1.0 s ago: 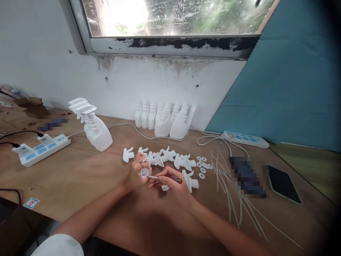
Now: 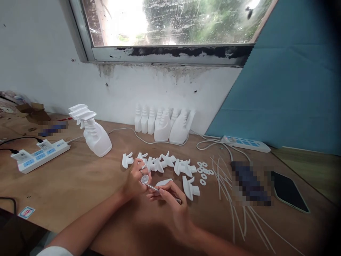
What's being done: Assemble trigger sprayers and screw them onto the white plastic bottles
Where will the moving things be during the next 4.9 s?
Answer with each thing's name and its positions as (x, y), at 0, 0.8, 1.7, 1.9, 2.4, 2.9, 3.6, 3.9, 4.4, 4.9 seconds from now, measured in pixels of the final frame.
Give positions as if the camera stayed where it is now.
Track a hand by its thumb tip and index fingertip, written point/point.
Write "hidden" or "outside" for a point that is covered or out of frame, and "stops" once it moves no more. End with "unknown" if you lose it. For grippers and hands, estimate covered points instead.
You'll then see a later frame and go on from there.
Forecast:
clear-handled screwdriver: (165, 194) (160, 206) (228, 179) (235, 182) (230, 182) (232, 183) (230, 192) (228, 193) (234, 203) (239, 216)
white trigger sprayer head: (145, 178) (146, 175) (147, 189) (149, 191) (147, 192) (147, 192) (147, 192) (147, 192) (147, 192) hidden
white trigger sprayer head: (87, 117) (87, 117) (87, 117) (87, 117) (87, 117) (87, 117) (211, 201) (230, 214) (234, 227) (235, 224)
white plastic bottle: (100, 142) (100, 142) (100, 142) (100, 142) (100, 142) (99, 142) (161, 170) (169, 178) (168, 180) (163, 198)
left hand: (149, 173)/(147, 178) (152, 173)/(150, 174) (153, 198)/(156, 180) (156, 201)/(160, 180) (104, 145)/(96, 140) (103, 150)/(94, 148) (144, 178)/(150, 179) (149, 186)/(156, 186) (147, 186)/(158, 188) (146, 202)/(154, 183)
right hand: (161, 188)/(160, 193) (157, 198)/(145, 185) (232, 170)/(222, 171) (231, 171)/(222, 173) (228, 172)/(220, 176) (225, 172)/(217, 176) (213, 182)/(197, 180) (208, 187)/(200, 185) (212, 196)/(206, 197) (213, 210)/(206, 200)

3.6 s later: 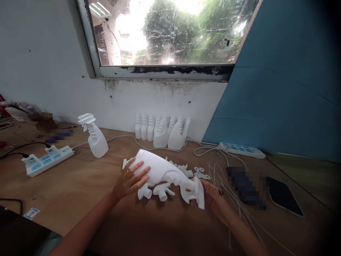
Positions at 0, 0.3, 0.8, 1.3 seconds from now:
clear-handled screwdriver: (218, 190) (217, 190) (221, 198) (224, 208)
white trigger sprayer head: (197, 192) (211, 201) (211, 207) (208, 201)
white plastic bottle: (157, 170) (165, 177) (163, 178) (158, 192)
left hand: (142, 178)/(148, 178) (147, 184)/(153, 184) (145, 183)/(154, 184) (144, 195)/(150, 179)
right hand: (203, 181)/(191, 180) (199, 186)/(193, 186) (202, 192)/(198, 194) (202, 204)/(197, 196)

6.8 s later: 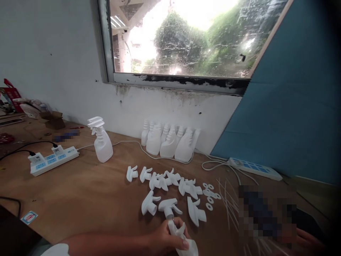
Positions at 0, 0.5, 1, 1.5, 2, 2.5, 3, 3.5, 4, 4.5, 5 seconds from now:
clear-handled screwdriver: hidden hidden (207, 250) (202, 248) outside outside outside outside (237, 221) stops
white trigger sprayer head: (178, 233) (169, 232) (169, 234) (167, 236) (166, 234) (165, 231) (166, 228) (167, 212) (142, 169) (142, 189) (140, 191)
left hand: (188, 249)/(184, 234) (174, 218)/(176, 222) (174, 226)/(175, 223) (174, 234)/(172, 228) (173, 230)/(172, 224) (172, 227)/(168, 219) (174, 221)/(166, 219) (177, 212)/(171, 213) (152, 171)/(143, 166) (149, 183)/(147, 174) (106, 151)/(94, 148)

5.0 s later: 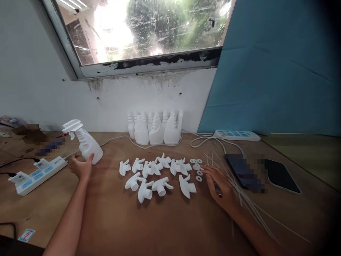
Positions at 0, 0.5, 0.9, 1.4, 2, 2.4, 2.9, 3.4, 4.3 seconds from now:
clear-handled screwdriver: (216, 186) (223, 179) (218, 182) hidden hidden hidden hidden (267, 177) (204, 208)
white trigger sprayer head: (74, 128) (168, 161) (207, 199) (266, 170) (239, 172) (228, 177) (181, 210) (174, 210) (164, 210)
white plastic bottle: (91, 149) (130, 154) (162, 168) (125, 146) (123, 132) stops
thin translucent dip tube: hidden hidden hidden (249, 114) (202, 140) (211, 133) (188, 152) (307, 166) hidden
left hand: (92, 153)/(79, 154) (121, 163)/(121, 164) (149, 176)/(157, 178) (114, 146)/(118, 142) (127, 139)/(120, 138) (141, 150)/(136, 146) (183, 233)/(186, 203) unknown
right hand: (207, 177)/(199, 172) (214, 172)/(208, 167) (195, 186)/(196, 191) (247, 167)/(262, 158) (227, 169)/(232, 161) (218, 173)/(220, 161) (193, 219)/(180, 190) (244, 170)/(246, 182) (193, 205)/(192, 208)

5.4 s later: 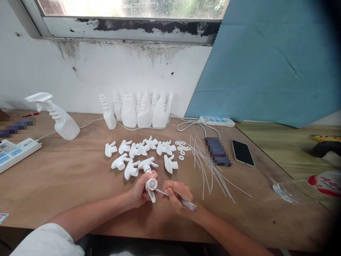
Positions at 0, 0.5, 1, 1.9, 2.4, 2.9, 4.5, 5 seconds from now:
clear-handled screwdriver: (178, 199) (179, 199) (173, 200) (205, 160) (204, 158) (207, 159) (235, 163) (214, 164)
white trigger sprayer head: (151, 187) (152, 183) (152, 180) (112, 156) (101, 163) stops
white trigger sprayer head: (40, 100) (40, 100) (40, 100) (40, 100) (40, 100) (42, 99) (231, 151) (216, 155)
white plastic bottle: (66, 124) (66, 124) (66, 124) (66, 124) (66, 124) (66, 124) (86, 119) (92, 117)
thin translucent dip tube: hidden hidden hidden hidden hidden hidden (209, 112) (186, 127)
left hand: (155, 175)/(153, 180) (154, 169)/(153, 178) (151, 166)/(154, 175) (112, 157)/(115, 153) (98, 164)/(99, 148) (77, 131)/(66, 135) (75, 128)/(78, 130) unknown
right hand: (168, 189)/(166, 199) (168, 187)/(166, 197) (164, 186)/(153, 183) (202, 150)/(197, 149) (203, 150)/(198, 150) (206, 149)/(201, 147) (218, 150)/(228, 145) (206, 154)/(208, 145)

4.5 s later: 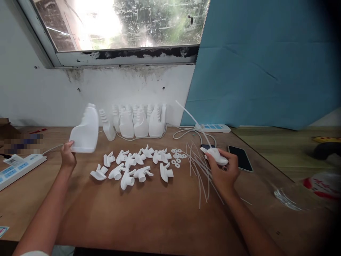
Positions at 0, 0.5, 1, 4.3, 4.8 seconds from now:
clear-handled screwdriver: (223, 167) (204, 169) (210, 165) (172, 186) (166, 193)
white trigger sprayer head: (215, 155) (203, 160) (196, 159) hidden (140, 178)
white plastic bottle: (86, 132) (91, 130) (97, 127) stops
thin translucent dip tube: (195, 121) (176, 135) (188, 127) hidden hidden
right hand: (206, 155)/(216, 151) (196, 160)/(198, 151) (195, 158)/(196, 153) (160, 187)/(164, 191) (158, 191)/(161, 194)

